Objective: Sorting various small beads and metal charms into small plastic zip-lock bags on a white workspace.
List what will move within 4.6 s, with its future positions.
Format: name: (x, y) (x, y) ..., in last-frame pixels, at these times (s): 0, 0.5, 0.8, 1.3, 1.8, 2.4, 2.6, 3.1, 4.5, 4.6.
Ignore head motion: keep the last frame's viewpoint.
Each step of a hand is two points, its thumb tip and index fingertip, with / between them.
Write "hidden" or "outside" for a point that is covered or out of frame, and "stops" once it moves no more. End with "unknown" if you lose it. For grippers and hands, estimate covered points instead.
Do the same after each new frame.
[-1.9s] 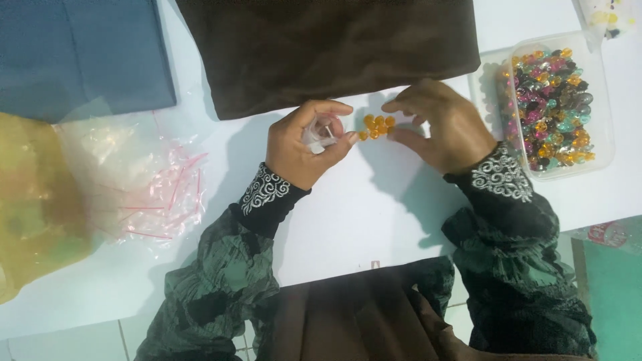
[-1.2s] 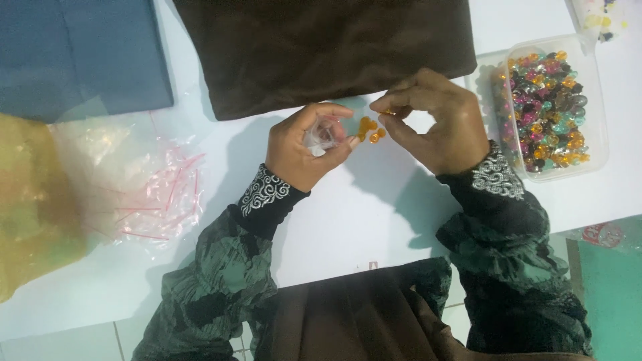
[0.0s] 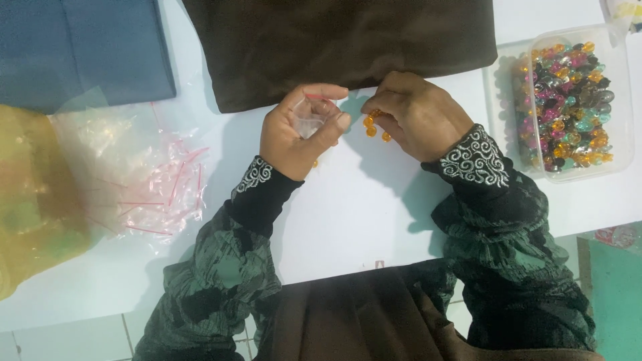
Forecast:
small clear zip-lock bag: (313, 116) (335, 135) (330, 134) (312, 116) (319, 120) (322, 122) (324, 122) (325, 122) (354, 106) (356, 106)
bunch of orange beads: (374, 124) (349, 121) (352, 117) (355, 111) (358, 106) (376, 130) (383, 139) (389, 138) (341, 132) (346, 137)
left hand: (348, 118)/(343, 95) (359, 142)/(351, 115) (359, 143)/(350, 115) (346, 116)/(340, 94) (354, 123)/(345, 98) (355, 126)/(347, 97) (357, 128)/(347, 101) (356, 127)/(347, 102) (358, 135)/(355, 98) (359, 134)/(358, 101)
right hand: (376, 115)/(368, 106) (351, 125)/(345, 104) (335, 146)/(333, 129) (361, 133)/(352, 130) (370, 110)/(370, 109) (356, 116)/(354, 119) (367, 95)/(359, 97) (388, 145)/(380, 136) (378, 87)/(388, 80) (381, 83)/(395, 73)

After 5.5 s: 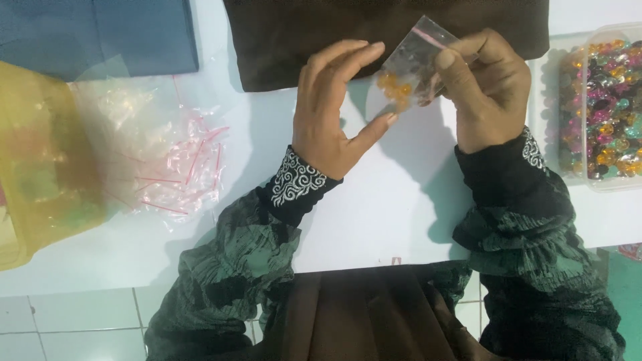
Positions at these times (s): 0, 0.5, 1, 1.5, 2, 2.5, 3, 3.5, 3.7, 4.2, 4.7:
small clear zip-lock bag: (413, 63) (369, 89) (375, 104) (374, 108) (376, 109) (379, 105) (383, 93) (395, 47) (390, 51) (382, 54) (377, 74)
bunch of orange beads: (395, 89) (367, 113) (373, 123) (372, 127) (374, 127) (374, 124) (378, 126) (381, 88) (383, 86) (380, 80) (373, 105)
left hand: (395, 114)/(377, 52) (360, 87)/(378, 75) (372, 94)/(377, 85) (373, 95)/(375, 98) (376, 99)/(377, 97) (372, 95)/(378, 93) (368, 90)/(384, 81) (378, 99)/(376, 68) (371, 92)/(376, 65) (353, 79)/(364, 56) (365, 87)/(372, 69)
right hand: (440, 54)/(439, 68) (411, 83)/(400, 73) (395, 84)/(399, 86) (389, 91)/(394, 96) (386, 95)/(393, 98) (393, 88)/(400, 96) (418, 68)/(420, 83) (386, 100)/(390, 77) (390, 96)/(393, 75) (403, 80)/(396, 60) (382, 104)/(381, 90)

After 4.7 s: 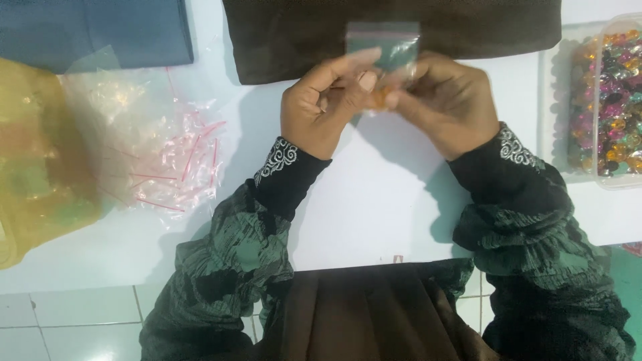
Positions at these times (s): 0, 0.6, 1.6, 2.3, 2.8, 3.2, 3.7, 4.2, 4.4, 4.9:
small clear zip-lock bag: (381, 65) (380, 104) (377, 96) (418, 116) (190, 7) (169, 3) hidden hidden hidden hidden
bunch of orange beads: (377, 98) (372, 125) (370, 127) (399, 142) (211, 69) hidden hidden hidden hidden hidden
left hand: (368, 80)/(376, 60) (378, 92)/(381, 88) (358, 74)/(380, 71) (404, 147)/(416, 71) (191, 29)/outside (186, 69)/(197, 43) (340, 143)/(355, 96) outside outside outside
right hand: (386, 98)/(386, 83) (391, 89)/(396, 87) (410, 65)/(412, 72) (442, 98)/(453, 103) outside outside (286, 175)/(275, 152) outside outside outside

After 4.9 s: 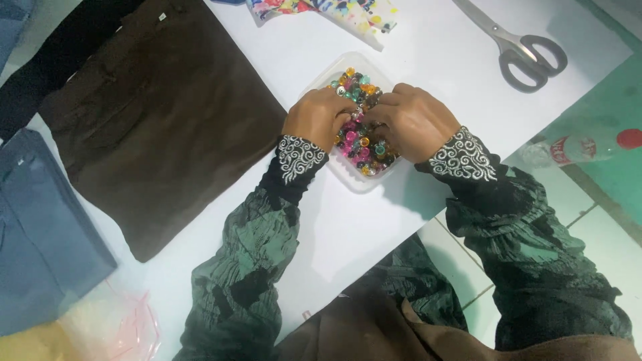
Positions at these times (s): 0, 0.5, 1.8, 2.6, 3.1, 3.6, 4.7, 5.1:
bunch of round metal charms: hidden hidden hidden hidden hidden (421, 85) (391, 83) (380, 82)
left hand: (350, 112)/(351, 110) (337, 99)/(341, 91) (327, 89)/(323, 101) (329, 75)/(337, 74) (344, 111)/(345, 100) (356, 105)/(352, 98) (325, 84)/(337, 93) (322, 75)/(340, 72)
right hand: (375, 130)/(369, 122) (357, 120)/(348, 116) (363, 94)/(352, 89) (363, 92)/(365, 93) (368, 125)/(368, 117) (411, 62)/(398, 74) (379, 99)/(379, 92) (368, 62)/(365, 68)

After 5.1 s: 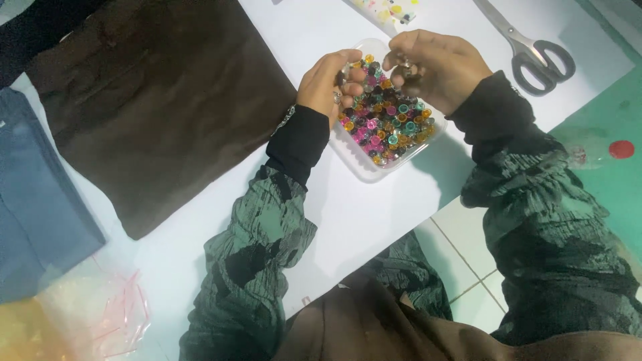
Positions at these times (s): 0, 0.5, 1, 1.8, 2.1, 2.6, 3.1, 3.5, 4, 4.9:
bunch of round metal charms: (403, 70) (398, 68) (393, 66) (352, 88) (342, 87) (340, 91) (340, 92) (341, 92) (342, 92) (339, 105)
left hand: (344, 58)/(361, 58) (342, 67)/(359, 57) (343, 65)/(357, 53) (346, 62)/(356, 53) (339, 69)/(348, 50) (337, 69)/(347, 50) (337, 71)/(347, 52) (340, 70)/(348, 52) (340, 72)/(349, 53) (342, 85)/(346, 58)
right hand: (396, 47)/(391, 54) (372, 85)/(374, 93) (385, 45)/(376, 53) (391, 58)/(372, 52) (379, 125)/(369, 112) (392, 87)/(384, 84) (373, 112)/(366, 108) (379, 103)/(375, 105) (367, 130)/(369, 129) (385, 101)/(383, 102)

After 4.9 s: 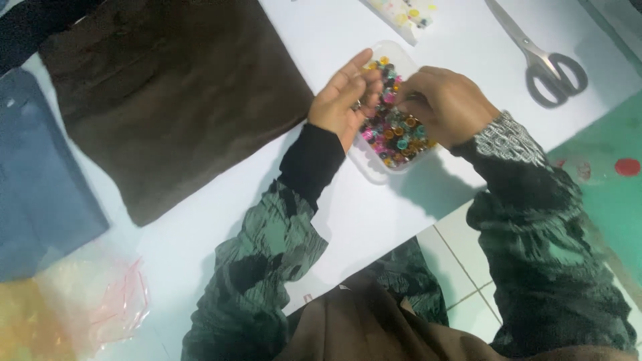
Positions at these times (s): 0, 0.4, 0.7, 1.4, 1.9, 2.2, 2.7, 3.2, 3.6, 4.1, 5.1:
bunch of round metal charms: (357, 103) (251, 182) (223, 205) (211, 210) (214, 208) (219, 206) (226, 203) (227, 204) (225, 204) (219, 204) (233, 203)
left hand: (363, 83)/(368, 57) (254, 183)/(265, 161) (207, 210)/(215, 186) (231, 230)/(201, 188) (226, 227)/(206, 196) (226, 222)/(210, 198) (222, 217)/(209, 200) (216, 217)/(208, 201) (202, 212)/(201, 198) (197, 206)/(200, 197) (230, 228)/(206, 196)
right hand: (403, 103)/(402, 103) (309, 175)/(309, 170) (243, 199)/(242, 195) (232, 211)/(220, 203) (228, 217)/(228, 211) (239, 217)/(234, 207) (236, 182)/(218, 174) (236, 183)/(226, 180) (240, 188)/(232, 187) (222, 197)/(210, 188) (257, 209)/(228, 176)

